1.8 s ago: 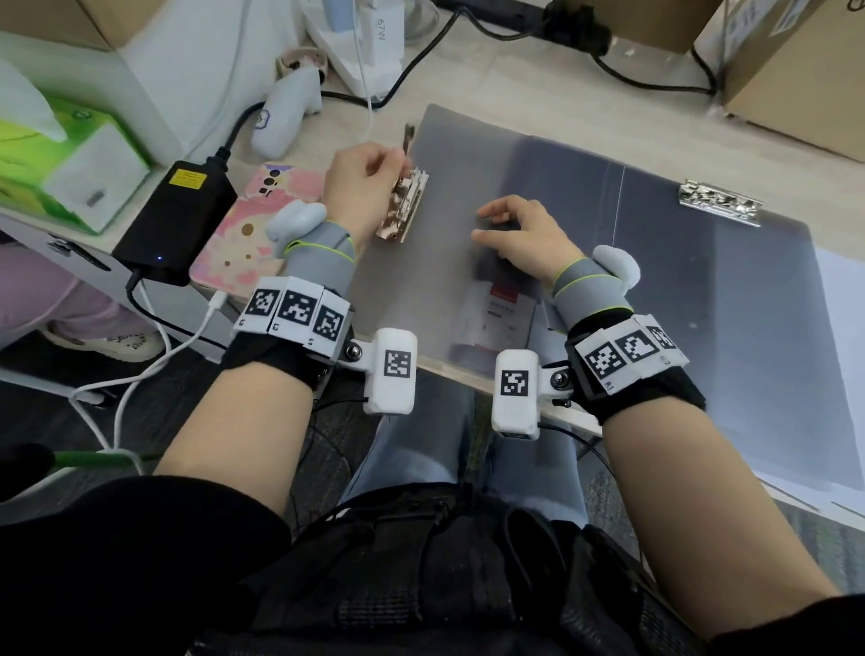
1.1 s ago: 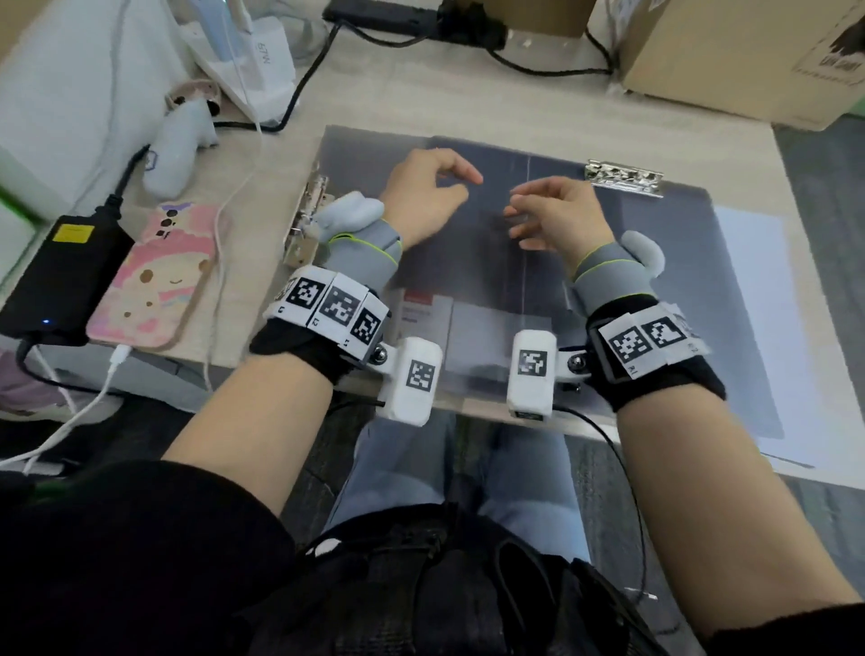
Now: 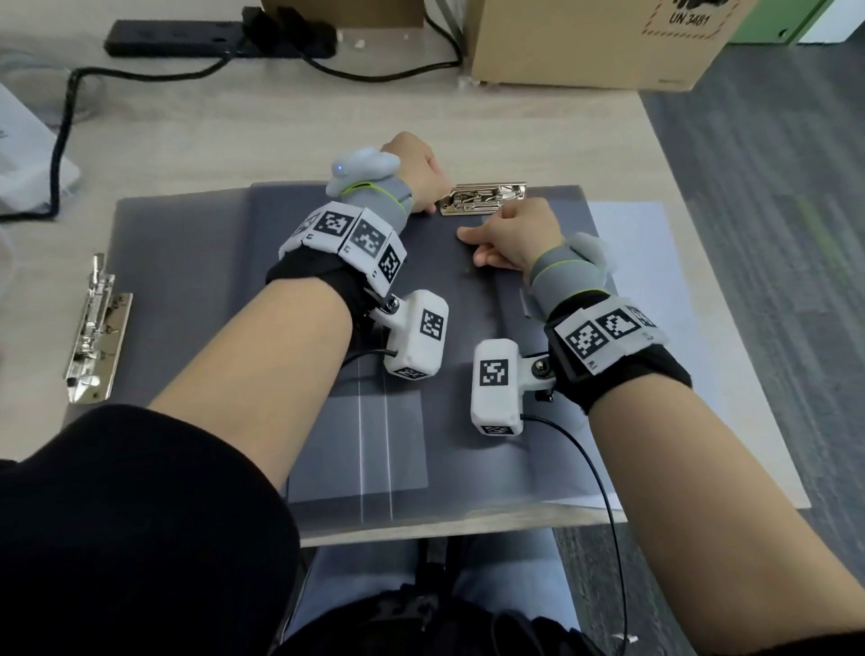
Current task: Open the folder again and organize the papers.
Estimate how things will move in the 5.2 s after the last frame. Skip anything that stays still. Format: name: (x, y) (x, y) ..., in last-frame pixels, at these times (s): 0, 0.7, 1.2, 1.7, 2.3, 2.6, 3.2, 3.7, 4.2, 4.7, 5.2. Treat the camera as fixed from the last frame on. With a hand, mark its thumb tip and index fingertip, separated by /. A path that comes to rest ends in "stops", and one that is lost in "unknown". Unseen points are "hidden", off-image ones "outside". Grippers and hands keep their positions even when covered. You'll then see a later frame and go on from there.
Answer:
stack of white paper sheets: (642, 277) (642, 277) (642, 277) (642, 277) (642, 277) (642, 313) (651, 321) (683, 278) (864, 197) (692, 133) (599, 193)
left hand: (437, 181)/(437, 192) (533, 177)/(539, 170) (530, 170)/(560, 140) (472, 203)/(499, 190) (548, 350)/(562, 331) (534, 359)/(553, 341) (534, 352)/(551, 336) (492, 340)/(520, 349) (560, 295)/(546, 280) (481, 256)/(471, 215) (392, 217)/(411, 180)
right hand: (456, 232)/(486, 230) (457, 230)/(488, 231) (457, 231)/(489, 229) (475, 250)/(495, 248) (678, 386)/(698, 351) (663, 397)/(709, 348) (682, 391)/(714, 349) (794, 357)/(785, 314) outside (791, 394)/(816, 352) (731, 289)/(711, 243)

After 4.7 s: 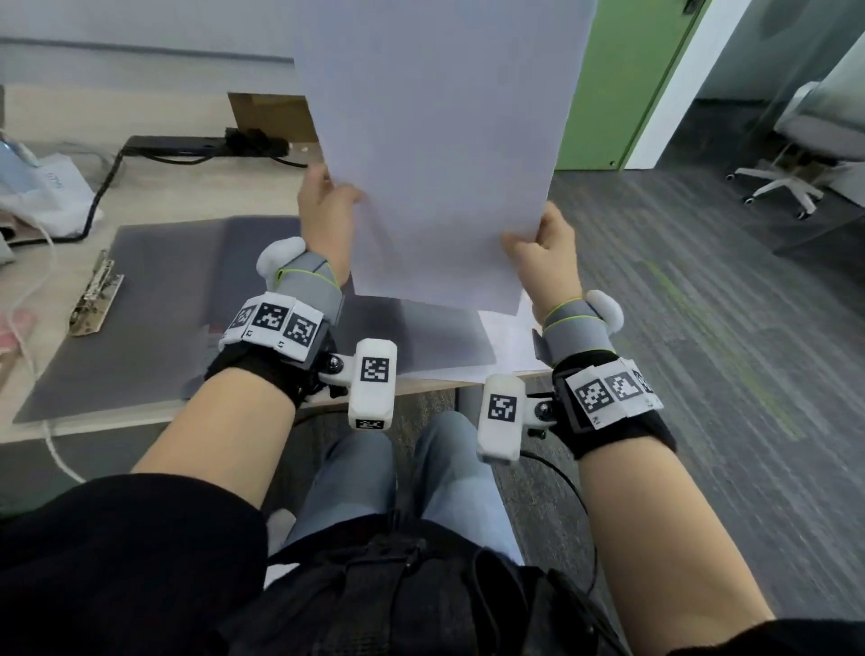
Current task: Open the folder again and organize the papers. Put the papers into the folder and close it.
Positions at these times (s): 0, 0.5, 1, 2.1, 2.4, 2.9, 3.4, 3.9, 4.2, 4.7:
stack of white paper sheets: (439, 142) (418, 176) (387, 288) (384, 294) (382, 289) (381, 287) (380, 297) (377, 301) (384, 295) (384, 295)
left hand: (364, 199)/(357, 180) (320, 179)/(330, 173) (309, 282)/(319, 286) (308, 280)/(318, 279) (309, 276)/(314, 276) (314, 254)/(310, 253) (351, 241)/(352, 229) stops
right hand: (503, 240)/(502, 217) (479, 209)/(475, 197) (453, 281)/(447, 277) (451, 277)/(460, 275) (448, 268)/(452, 252) (451, 259)/(448, 249) (418, 232)/(408, 224) (367, 181)/(356, 205) (353, 188)/(352, 211) (354, 194)/(355, 209)

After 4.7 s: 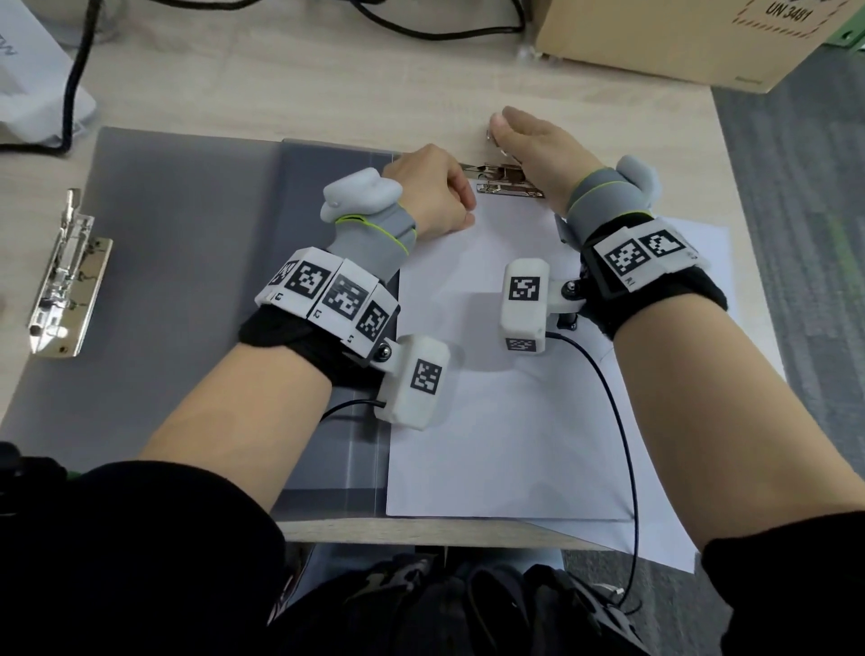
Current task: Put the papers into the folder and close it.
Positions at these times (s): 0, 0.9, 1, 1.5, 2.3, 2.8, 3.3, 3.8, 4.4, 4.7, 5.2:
stack of white paper sheets: (703, 271) (703, 271) (703, 271) (703, 271) (696, 336) (767, 331) outside outside (812, 122) (747, 154) (819, 117)
left hand: (470, 215)/(476, 206) (469, 228)/(481, 209) (474, 238)/(481, 213) (562, 338)/(558, 308) (579, 400)/(582, 372) (580, 391)/(585, 365) (687, 287)/(631, 239) (741, 92)/(747, 88) (585, 99)/(606, 78) (585, 86)/(609, 118) outside/(627, 81)
right hand: (492, 123)/(485, 147) (487, 143)/(516, 125) (499, 161)/(530, 138) (644, 330)/(693, 312) (717, 442)/(708, 429) outside outside outside outside outside outside

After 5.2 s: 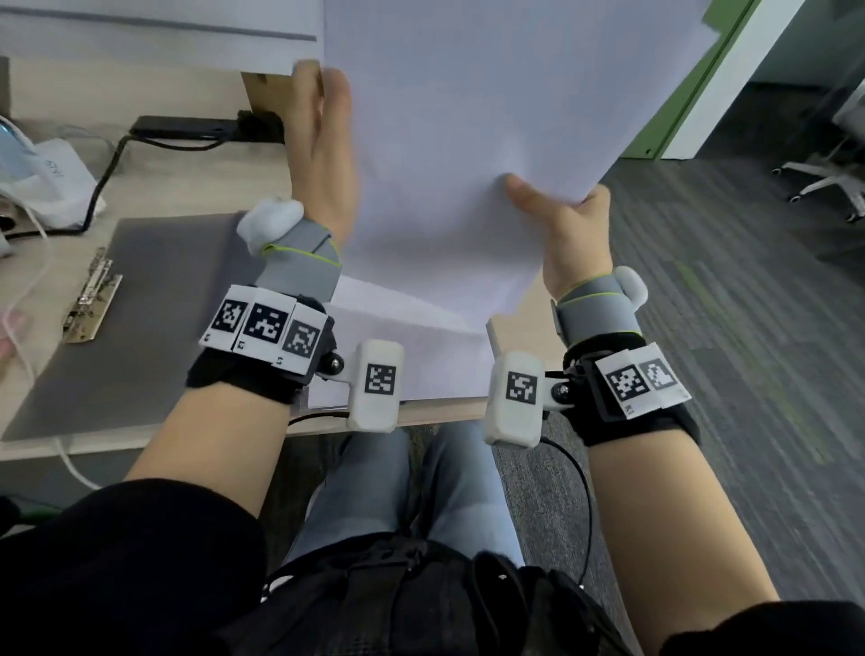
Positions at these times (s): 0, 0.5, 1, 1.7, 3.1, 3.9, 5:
gray translucent folder with metal clips: (176, 311) (176, 311) (176, 311) (82, 331) (214, 267) (185, 270) (251, 271)
stack of white paper sheets: (466, 142) (440, 157) (373, 205) (268, 298) (232, 308) stops
left hand: (339, 97)/(340, 115) (333, 145)/(334, 148) (277, 221)/(284, 189) (103, 323)/(87, 300) (97, 281)/(131, 262) (116, 274)/(122, 259) (130, 321)/(130, 331)
right hand: (504, 191)/(516, 178) (471, 212)/(491, 199) (420, 225)/(422, 226) (327, 293)/(329, 286) (278, 294)/(297, 278) stops

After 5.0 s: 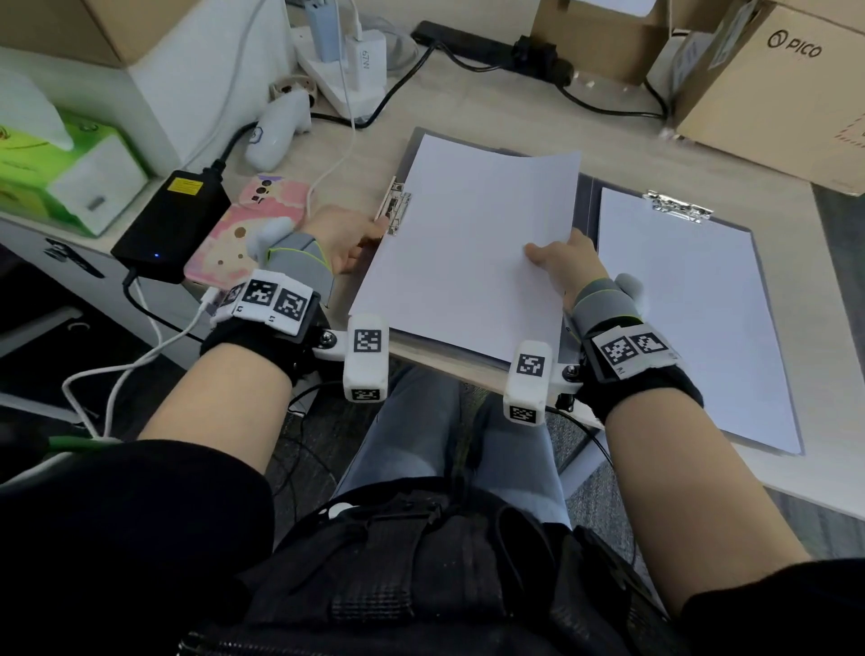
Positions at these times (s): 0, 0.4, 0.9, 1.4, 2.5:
gray translucent folder with metal clips: (585, 230) (583, 220) (589, 272) (765, 251) (694, 311)
stack of white paper sheets: (473, 250) (470, 249) (492, 225) hidden hidden
left hand: (391, 227)/(385, 236) (390, 228)/(387, 233) (424, 186)/(434, 173) (727, 176)/(730, 114) (581, 270)/(562, 226)
right hand: (529, 247)/(545, 237) (534, 249)/(572, 227) (519, 245)/(534, 251) (813, 173)/(720, 156) (734, 362)/(746, 355)

